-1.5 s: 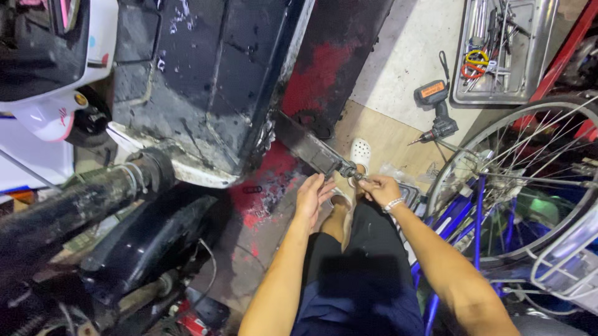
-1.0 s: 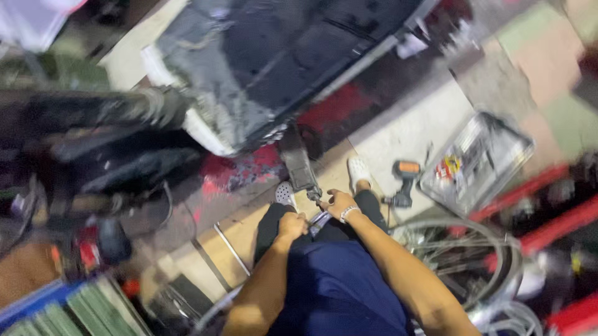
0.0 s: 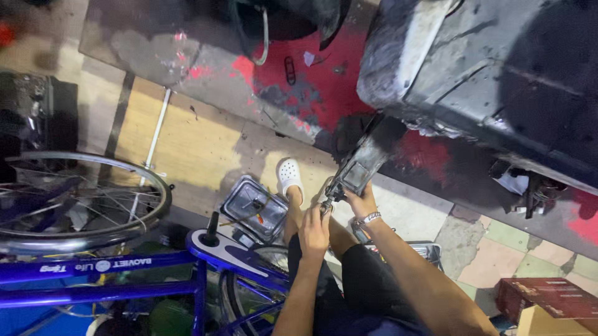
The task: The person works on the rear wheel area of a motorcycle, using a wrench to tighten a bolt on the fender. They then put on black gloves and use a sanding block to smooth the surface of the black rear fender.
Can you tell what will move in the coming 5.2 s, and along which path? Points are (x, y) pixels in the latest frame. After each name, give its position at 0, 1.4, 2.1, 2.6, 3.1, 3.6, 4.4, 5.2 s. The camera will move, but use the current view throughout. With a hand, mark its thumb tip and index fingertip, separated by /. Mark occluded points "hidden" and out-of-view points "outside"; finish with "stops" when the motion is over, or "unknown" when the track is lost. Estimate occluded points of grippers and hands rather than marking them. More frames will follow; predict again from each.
grey metal folding footrest: (364, 163) (355, 156) (353, 127) (344, 127) (351, 143) (352, 164) (314, 148) hidden
small metal hex wrench: (325, 206) (332, 191) hidden hidden (326, 179) (310, 175) (286, 178) (320, 202)
left hand: (326, 215)/(321, 209) (321, 196)/(332, 205) (346, 152)/(343, 156) (338, 144)/(337, 141) (333, 178)/(330, 175) (319, 179)/(313, 176) (291, 187)/(284, 186) (333, 195)/(326, 205)
right hand: (345, 191)/(350, 182) (349, 174)/(349, 168) (346, 143)/(347, 151) (342, 138)/(347, 137) (348, 138)/(342, 142) (355, 169)/(349, 171) (305, 169)/(301, 176) (311, 191)/(307, 192)

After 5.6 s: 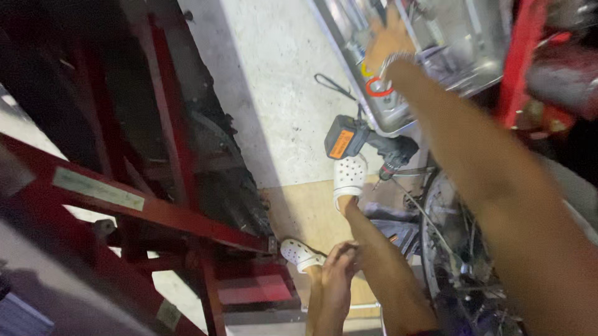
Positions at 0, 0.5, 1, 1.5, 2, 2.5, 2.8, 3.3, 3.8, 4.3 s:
small metal hex wrench: (348, 248) (337, 264) (329, 321) hidden hidden hidden hidden hidden hidden hidden
black tubular wrench handle: (378, 13) (445, 81) hidden outside (178, 307) (201, 297) (209, 290) hidden hidden hidden
left hand: (348, 251)/(355, 242) (342, 259)/(350, 256) (334, 314)/(340, 304) (275, 301)/(286, 294) (301, 283)/(308, 276) (258, 240)/(266, 235) (270, 231)/(279, 227) (292, 196)/(294, 190) (254, 206)/(254, 196) (262, 204)/(256, 198)
right hand: (372, 44)/(374, 21) (450, 74)/(443, 66) (401, 328)/(401, 300) (294, 256)/(277, 230) (266, 218)/(260, 194) (271, 197)/(270, 199) (263, 193)/(263, 194) (252, 178)/(257, 179) (261, 184)/(265, 178) (270, 176)/(269, 164)

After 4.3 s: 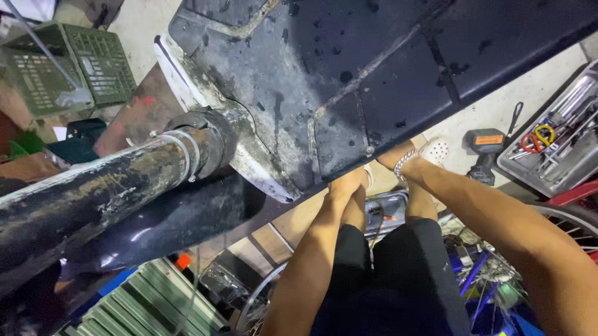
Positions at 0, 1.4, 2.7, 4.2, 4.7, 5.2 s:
left hand: (362, 153)/(356, 146) (343, 168)/(337, 159) (358, 153)/(355, 149) (352, 186)/(359, 193) (352, 184)/(345, 184) (396, 160)/(389, 153)
right hand: (370, 141)/(370, 133) (362, 150)/(366, 146) (373, 138)/(373, 142) (371, 178)/(368, 180) (356, 193)/(370, 172) (379, 154)/(385, 148)

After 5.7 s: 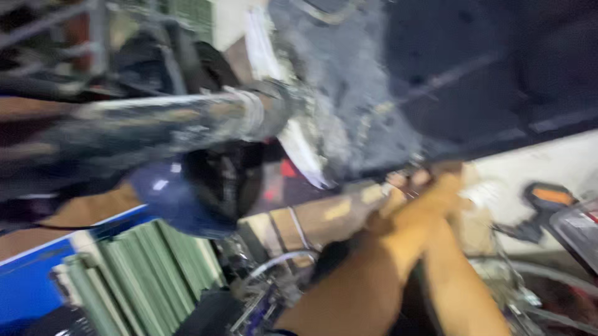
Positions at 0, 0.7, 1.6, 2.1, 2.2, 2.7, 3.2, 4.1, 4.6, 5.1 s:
black tubular wrench handle: hidden (369, 180) (381, 186) (402, 184) (406, 184) (427, 182) (369, 183) (389, 172) (404, 164) (473, 123)
left hand: (460, 179)/(458, 170) (343, 180)/(348, 183) (374, 181)/(368, 182) (427, 184)/(421, 183) (446, 185)/(440, 183) (463, 189)/(458, 187) (340, 183)/(341, 184) (407, 180)/(404, 176) (423, 179)/(405, 166) (291, 255)/(291, 249)
right hand: (419, 172)/(420, 172) (397, 179)/(395, 170) (387, 187)/(398, 181) (393, 187)/(398, 181) (395, 185)/(400, 179) (406, 181)/(409, 174) (392, 190)/(397, 176) (383, 183)/(388, 180) (402, 175)/(412, 179) (435, 213)/(482, 209)

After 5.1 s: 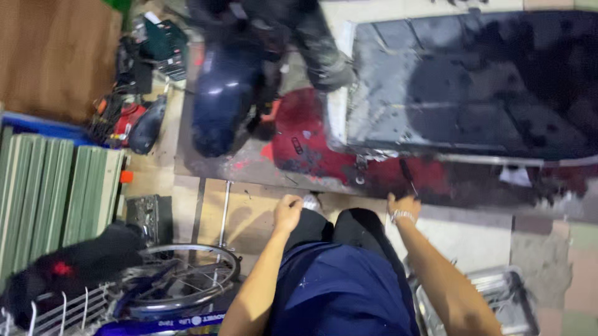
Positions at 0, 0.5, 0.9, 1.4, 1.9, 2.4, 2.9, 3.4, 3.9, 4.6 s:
small metal hex wrench: (414, 191) (287, 168) (238, 128) (247, 128) (255, 127) (263, 127) (210, 143) hidden hidden hidden
scooter front wheel with black fender and rack: (234, 93) (231, 53) (225, 29) (225, 9) (204, 15) (189, 2) (213, 21) (216, 33) (225, 42) (266, 67)
left hand: (300, 202)/(299, 200) (182, 110)/(154, 96) (186, 89)/(172, 76) (281, 109)/(283, 89) (187, 61)/(186, 58) (131, 25)/outside (162, 48)/(160, 3) (161, 60)/(164, 17) (171, 52)/(188, 22) (233, 19)/(255, 1)
right hand: (389, 194)/(413, 197) (287, 172)/(293, 172) (235, 129)/(242, 127) (242, 64)/(278, 49) (259, 70)/(283, 40) (258, 120)/(267, 126) (205, 139)/(213, 142) (199, 124)/(200, 132) (186, 126)/(192, 117) (131, 131)/(146, 108)

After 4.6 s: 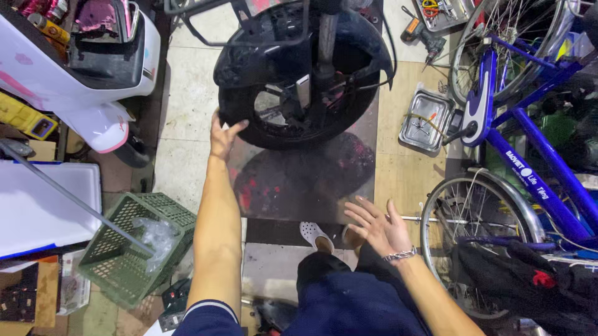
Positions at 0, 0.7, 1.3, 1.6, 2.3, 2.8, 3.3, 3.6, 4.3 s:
pair of black gloves with red cuffs: hidden hidden hidden hidden outside outside (88, 56) (156, 156) (279, 227)
left hand: (246, 123)/(225, 105) (308, 215)/(303, 196) (177, 255)/(205, 238) (124, 251)/(136, 241) outside outside (62, 83)/(50, 72) (117, 150)/(116, 144) (259, 216)/(261, 199)
right hand: (392, 198)/(356, 198) (338, 191)/(312, 196) (231, 230)/(231, 212) (208, 202)/(219, 201) outside outside (112, 7)/(66, 10) (202, 131)/(176, 114) (312, 220)/(303, 216)

